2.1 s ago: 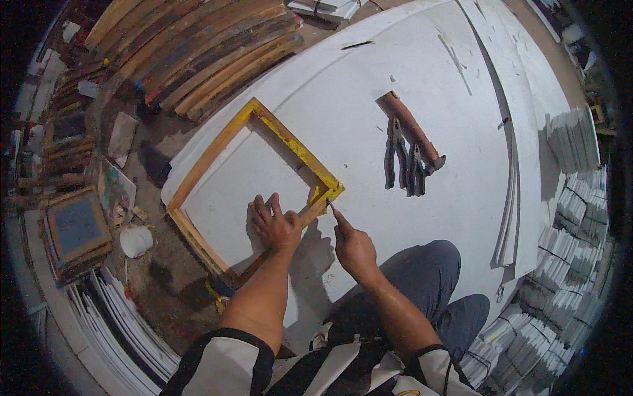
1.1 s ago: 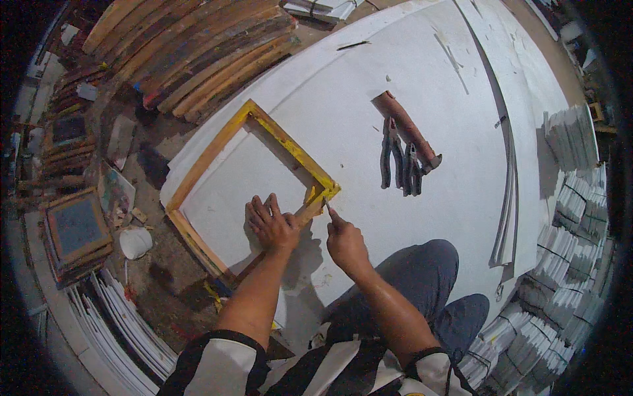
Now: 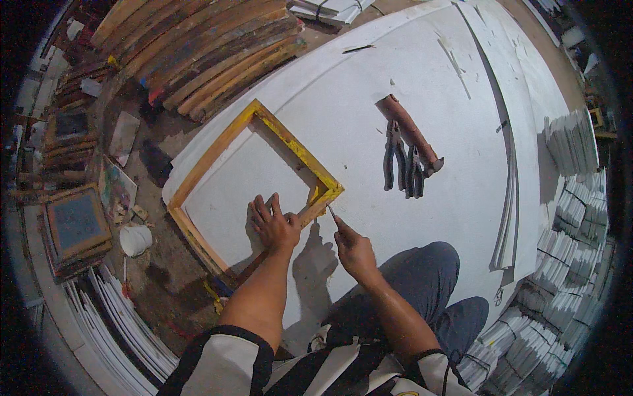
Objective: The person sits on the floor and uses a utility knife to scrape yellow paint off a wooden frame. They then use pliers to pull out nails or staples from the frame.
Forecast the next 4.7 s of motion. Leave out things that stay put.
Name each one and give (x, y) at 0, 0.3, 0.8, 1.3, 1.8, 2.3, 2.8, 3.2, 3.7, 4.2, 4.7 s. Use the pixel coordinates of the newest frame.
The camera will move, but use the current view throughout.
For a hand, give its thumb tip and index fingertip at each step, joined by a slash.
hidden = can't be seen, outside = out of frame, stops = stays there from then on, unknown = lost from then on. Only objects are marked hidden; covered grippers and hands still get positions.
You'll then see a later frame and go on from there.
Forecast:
red-handled screwdriver-like tool: (338, 222) (338, 222) (337, 221) (333, 222) (338, 225) (334, 222) (329, 222) (330, 222) (330, 235) (326, 229) (324, 225)
right hand: (337, 236)/(338, 216) (335, 238)/(337, 218) (336, 236)/(337, 217) (324, 237)/(330, 219) (334, 239)/(336, 219) (331, 238)/(333, 218) (327, 234)/(327, 217) (326, 233)/(330, 217) (330, 239)/(327, 224) (324, 242)/(325, 224) (321, 241)/(321, 222)

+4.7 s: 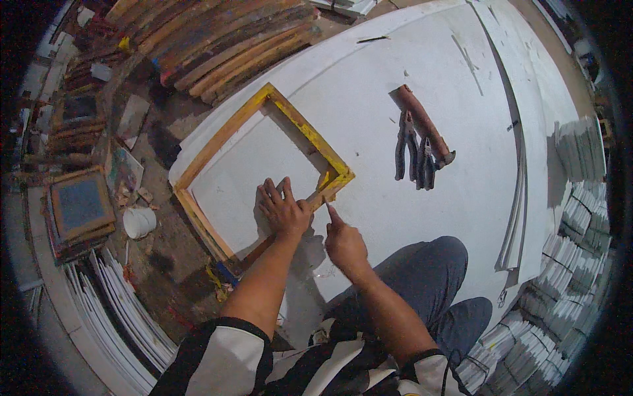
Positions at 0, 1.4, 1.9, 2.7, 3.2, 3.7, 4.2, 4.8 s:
red-handled screwdriver-like tool: (332, 213) (351, 203) (345, 201) (339, 199) (347, 211) (341, 202) (338, 195) (336, 200)
left hand: (297, 201)/(284, 180) (312, 203)/(306, 187) (314, 206)/(307, 191) (305, 209)/(304, 192) (312, 208)/(305, 192) stops
right hand: (329, 229)/(330, 210) (351, 218)/(354, 198) (347, 215)/(347, 199) (338, 215)/(343, 196) (349, 202)/(340, 194) (342, 215)/(343, 199) (339, 211)/(339, 195) (332, 210)/(335, 197)

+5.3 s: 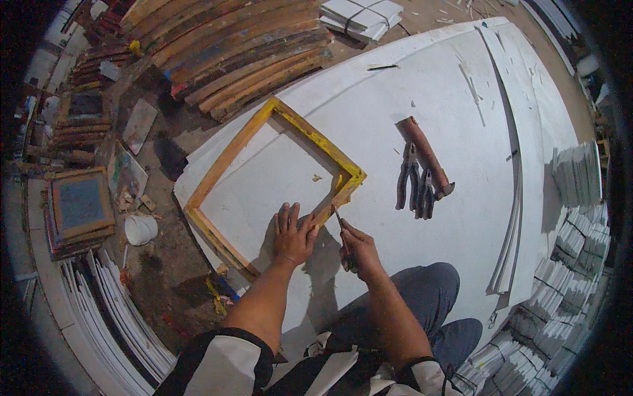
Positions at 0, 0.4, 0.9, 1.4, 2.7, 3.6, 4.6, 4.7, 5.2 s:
red-handled screwdriver-like tool: (343, 231) (345, 231) (345, 230) (348, 228) (345, 230) (347, 224) (357, 245) (366, 246) (354, 216)
left hand: (315, 230)/(310, 215) (316, 231)/(312, 215) (316, 231)/(312, 215) (315, 229)/(312, 215) (315, 229)/(312, 214) (312, 228)/(310, 215) (316, 215)/(304, 208) (325, 211)/(313, 205) (308, 214)/(286, 206)
right hand: (346, 231)/(340, 223) (344, 230)/(341, 221) (345, 244)/(346, 228) (348, 244)/(346, 227) (345, 241)/(347, 227) (351, 238)/(344, 221) (355, 262)/(356, 242) (362, 261)/(363, 241) (356, 232)/(354, 214)

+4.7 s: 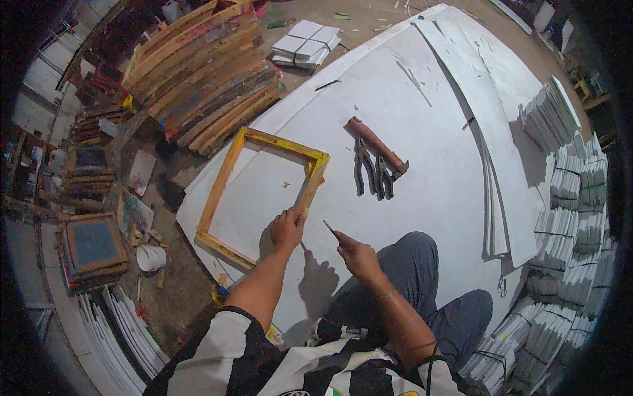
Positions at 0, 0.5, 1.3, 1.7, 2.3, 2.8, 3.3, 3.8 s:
red-handled screwdriver-like tool: (337, 235) (323, 212) (319, 211) (319, 213) (322, 217) stops
left hand: (300, 215)/(292, 213) (287, 221)/(269, 219) (291, 230)/(276, 222) (288, 225)/(274, 219) stops
right hand: (337, 249)/(334, 231) (327, 225)/(323, 210) (324, 221)/(319, 207) (322, 224)/(318, 210) (323, 220)/(320, 212) (331, 231)/(327, 218) stops

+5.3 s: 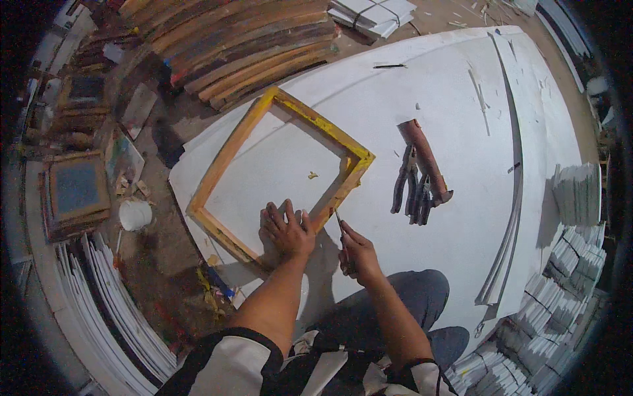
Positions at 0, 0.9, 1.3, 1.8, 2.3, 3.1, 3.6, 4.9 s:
right hand: (344, 235)/(343, 221) (337, 233)/(335, 216) (332, 236)/(335, 220) (350, 235)/(345, 224) (338, 242)/(339, 222) (341, 251)/(341, 231) (336, 244)/(337, 227) (333, 249)/(333, 230)

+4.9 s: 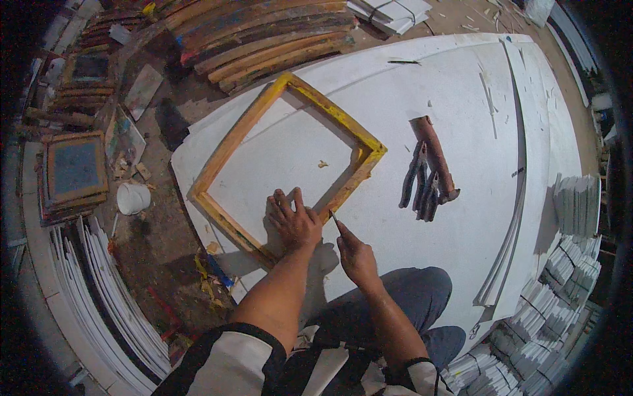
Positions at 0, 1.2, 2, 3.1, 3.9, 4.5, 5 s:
red-handled screwdriver-like tool: (340, 228) (339, 222) (340, 227) (339, 233) (335, 231) (340, 254) (339, 245)
left hand: (305, 211)/(294, 190) (307, 213)/(295, 191) (308, 212)/(295, 190) (306, 212)/(295, 190) (318, 210)/(295, 189) (308, 208)/(296, 188) (289, 221)/(278, 207)
right hand: (339, 241)/(340, 222) (338, 239)/(338, 220) (340, 237)/(337, 221) (340, 249)/(340, 228) (334, 247)/(335, 229) (343, 247)/(335, 234) (338, 256)/(345, 243)

